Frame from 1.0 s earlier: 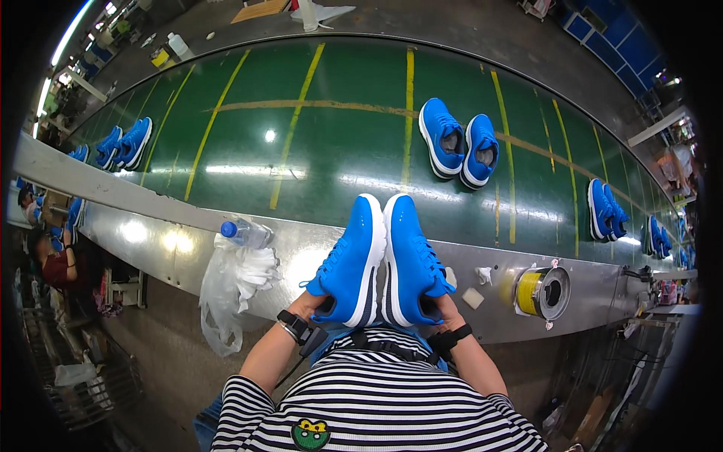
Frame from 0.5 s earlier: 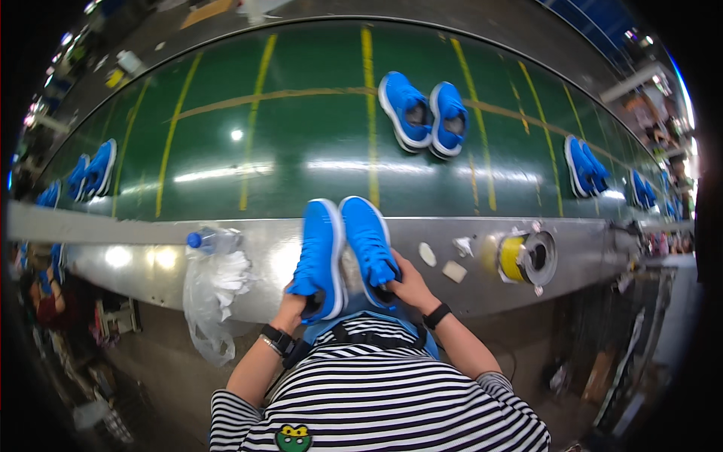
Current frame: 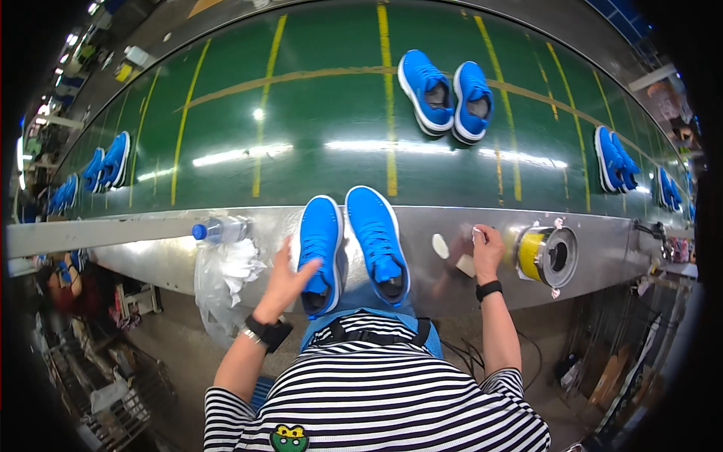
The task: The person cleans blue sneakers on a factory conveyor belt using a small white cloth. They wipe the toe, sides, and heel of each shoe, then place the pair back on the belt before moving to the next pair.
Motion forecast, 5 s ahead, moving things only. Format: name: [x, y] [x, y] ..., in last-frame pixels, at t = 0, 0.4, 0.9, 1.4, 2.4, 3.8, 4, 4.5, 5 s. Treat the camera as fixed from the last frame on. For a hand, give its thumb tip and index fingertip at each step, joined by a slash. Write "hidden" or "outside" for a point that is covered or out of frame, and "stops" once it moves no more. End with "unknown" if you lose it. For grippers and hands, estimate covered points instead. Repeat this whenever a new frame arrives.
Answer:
blue sneaker with white sole: [320, 252] [314, 259] [311, 259] [310, 257] [315, 267] [304, 255] stops
small white cloth: [478, 234] [326, 238] [308, 243] [303, 230] [281, 218] [306, 230] [304, 227] [309, 238] [291, 214]
left hand: [317, 269]/[291, 235] [311, 273]/[288, 235] [320, 281]/[290, 244] [322, 280]/[292, 242] [316, 284]/[295, 249] [316, 278]/[287, 244] stops
right hand: [474, 232]/[475, 225] [335, 240]/[334, 231] [326, 239]/[318, 238] [319, 224]/[311, 223] [293, 221]/[289, 219] [316, 227]/[314, 224] [317, 229]/[314, 225] [319, 235]/[313, 229] [304, 214]/[297, 212]

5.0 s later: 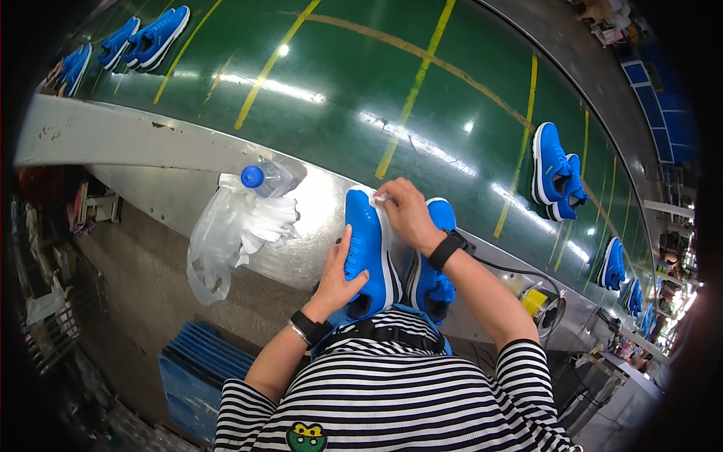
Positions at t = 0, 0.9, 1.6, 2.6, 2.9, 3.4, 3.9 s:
blue sneaker with white sole: [367, 250] [366, 252] [366, 252] [366, 252] [356, 236] [382, 231] [469, 253]
blue sneaker with white sole: [436, 262] [429, 252] [456, 281] [423, 269] [420, 264] [456, 274] [523, 298]
small white cloth: [377, 199] [470, 225] [508, 255] [499, 282] stops
right hand: [387, 203]/[380, 198] [475, 228]/[472, 222] [508, 257]/[508, 244] [479, 290]/[496, 277] [389, 290]/[409, 267] [402, 314]/[414, 294] [477, 306]/[478, 275]

